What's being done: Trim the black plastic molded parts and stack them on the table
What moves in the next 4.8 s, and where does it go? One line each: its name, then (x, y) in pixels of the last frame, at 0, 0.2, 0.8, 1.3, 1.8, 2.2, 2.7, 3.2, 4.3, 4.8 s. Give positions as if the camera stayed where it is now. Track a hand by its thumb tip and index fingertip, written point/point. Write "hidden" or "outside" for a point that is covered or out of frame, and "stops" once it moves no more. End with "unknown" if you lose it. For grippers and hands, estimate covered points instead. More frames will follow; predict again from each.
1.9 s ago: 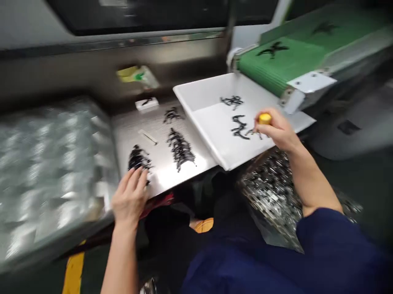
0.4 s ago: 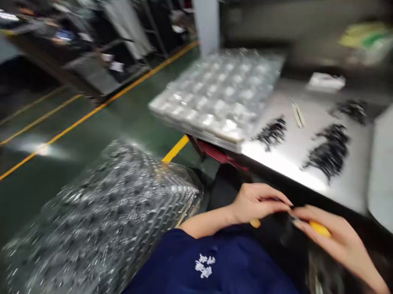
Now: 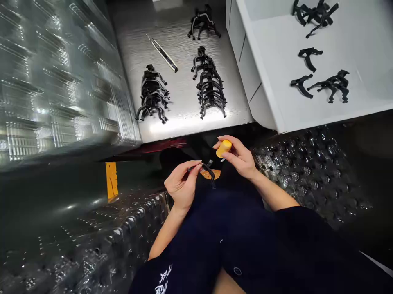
yellow-handled trimming tool: (223, 149) (217, 161) (220, 153) (219, 150) (219, 149) (221, 151) (219, 150) (218, 148) (216, 155) (217, 150)
black forked plastic part: (208, 170) (208, 168) (211, 167) (213, 170) (211, 170) (210, 170) (212, 173) (208, 170) (199, 164) (198, 164)
left hand: (198, 165)/(198, 164) (201, 162)/(202, 162) (203, 168)/(208, 168) (205, 175)/(216, 171) (203, 166)/(206, 165) (202, 166)/(203, 166) (200, 173)/(210, 170) (200, 167)/(204, 167) (194, 156)/(190, 158) (191, 157)/(188, 159)
right hand: (221, 155)/(217, 140) (218, 163)/(212, 151) (219, 156)/(212, 144) (217, 156)/(208, 148) (216, 156)/(209, 148) (218, 156)/(213, 146) (216, 157)/(209, 149) stops

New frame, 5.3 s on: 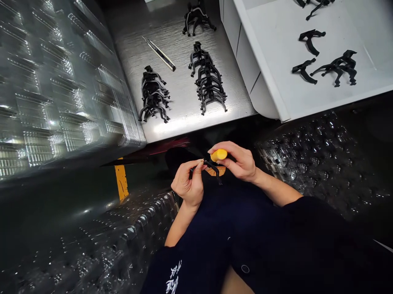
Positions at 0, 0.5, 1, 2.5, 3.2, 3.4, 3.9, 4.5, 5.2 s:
yellow-handled trimming tool: (219, 155) (215, 161) (219, 148) (214, 162) (216, 150) (213, 162) (214, 157) (218, 141) (223, 170)
black forked plastic part: (210, 167) (212, 169) (214, 169) (211, 173) (211, 168) (207, 167) (201, 162) (198, 160) (204, 162)
left hand: (201, 162)/(201, 162) (205, 166)/(207, 165) (211, 177)/(218, 173) (202, 176)/(210, 171) (202, 169)/(205, 167) (198, 163)/(199, 163) (193, 155)/(189, 158) (197, 160)/(191, 158) (210, 174)/(214, 171)
right hand: (217, 157)/(211, 148) (217, 160)/(209, 153) (218, 154)/(210, 147) (213, 162)/(206, 153) (216, 157)/(209, 149) (215, 159)/(208, 152) (217, 159)/(208, 154) (217, 144)/(213, 137) (207, 179)/(217, 178)

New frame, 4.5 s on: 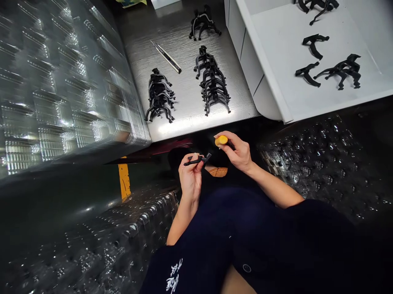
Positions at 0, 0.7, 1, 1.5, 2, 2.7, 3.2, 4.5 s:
yellow-handled trimming tool: (221, 141) (226, 170) (232, 163) (238, 155) (248, 161) (347, 53) (336, 111) (230, 164)
black forked plastic part: (201, 160) (207, 161) (206, 160) (203, 144) (206, 69) hidden hidden hidden
black forked plastic part: (308, 73) (308, 73) (308, 73) (308, 73) (308, 73) (312, 70) (273, 104) (196, 161)
left hand: (200, 160)/(194, 157) (213, 173)/(217, 170) (206, 164)/(195, 150) (200, 147)/(197, 136) (202, 80)/(198, 63) (210, 86)/(202, 66) (223, 140)/(224, 129) (203, 151)/(194, 149)
right hand: (220, 145)/(217, 137) (210, 178)/(219, 178) (217, 168)/(221, 172) (225, 157)/(222, 153) (232, 164)/(230, 161) (325, 67)/(322, 66) (303, 109)/(287, 106) (219, 165)/(213, 161)

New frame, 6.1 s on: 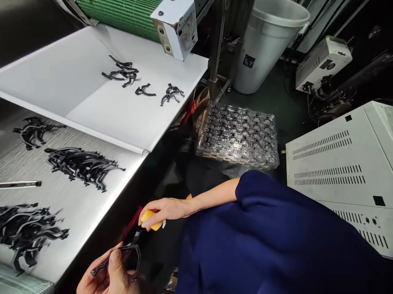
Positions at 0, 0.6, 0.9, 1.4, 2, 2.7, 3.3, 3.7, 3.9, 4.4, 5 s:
yellow-handled trimming tool: (152, 220) (141, 217) (143, 200) (140, 214) (138, 201) (140, 196) (136, 219) (130, 210) (134, 213) (135, 208) (128, 210)
black forked plastic part: hidden (127, 251) (136, 229) (138, 224) (144, 224) (139, 223) (138, 230) (133, 236) (128, 241) (129, 233) (129, 240)
right hand: (136, 231)/(138, 225) (129, 229)/(129, 216) (134, 209)/(135, 200) (140, 211)/(131, 213) (139, 208)/(132, 210) (138, 207)/(132, 207) (137, 216)/(130, 217) (133, 217)/(123, 219) (133, 221)/(127, 220) (135, 216)/(128, 216) (133, 218)/(121, 220)

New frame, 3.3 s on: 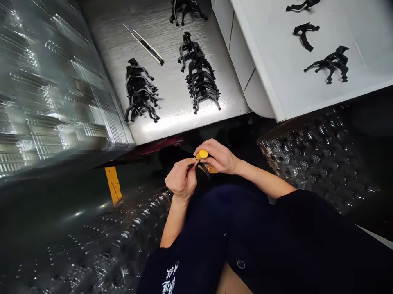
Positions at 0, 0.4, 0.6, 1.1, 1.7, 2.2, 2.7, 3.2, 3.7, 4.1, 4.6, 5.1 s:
yellow-handled trimming tool: (201, 155) (204, 146) (201, 148) (204, 146) (205, 145) (204, 149) (204, 151) (205, 155) (206, 155) (206, 150) (203, 148) (209, 147)
black forked plastic part: (200, 166) (192, 165) (187, 164) (190, 158) (188, 164) (196, 168) (204, 171) (198, 167) (189, 168) (188, 166) (188, 166) (198, 173)
left hand: (195, 162)/(196, 162) (185, 159)/(184, 160) (183, 157)/(178, 159) (184, 154)/(179, 157) (181, 157)/(180, 160) (189, 164)/(190, 165) (195, 172)/(202, 170) (190, 163)/(189, 165) (182, 162)/(178, 164) (182, 159)/(178, 161) (182, 159)/(179, 161) (190, 172)/(189, 176)

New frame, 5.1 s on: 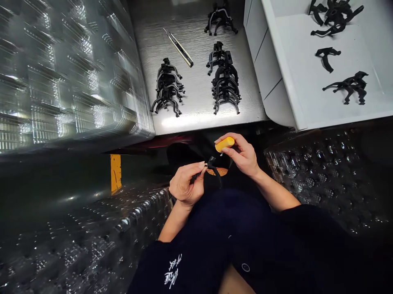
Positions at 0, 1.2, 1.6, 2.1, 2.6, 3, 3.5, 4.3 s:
yellow-handled trimming tool: (225, 145) (223, 147) (221, 146) (231, 160) (228, 160) (244, 157) (326, 163) (348, 106)
black forked plastic part: (212, 167) (214, 169) (212, 165) (208, 160) (206, 158) (175, 98) (165, 96) (165, 96)
left hand: (204, 166)/(204, 167) (208, 169)/(212, 169) (212, 173)/(219, 168) (210, 160)/(199, 143) (202, 162)/(198, 146) (167, 108)/(160, 89) (160, 93)/(151, 73) unknown
right hand: (222, 150)/(220, 141) (221, 151)/(219, 145) (220, 153)/(216, 149) (216, 164)/(216, 165) (215, 163)/(215, 164) (230, 157)/(228, 154) (293, 142)/(290, 136) (324, 102)/(316, 107)

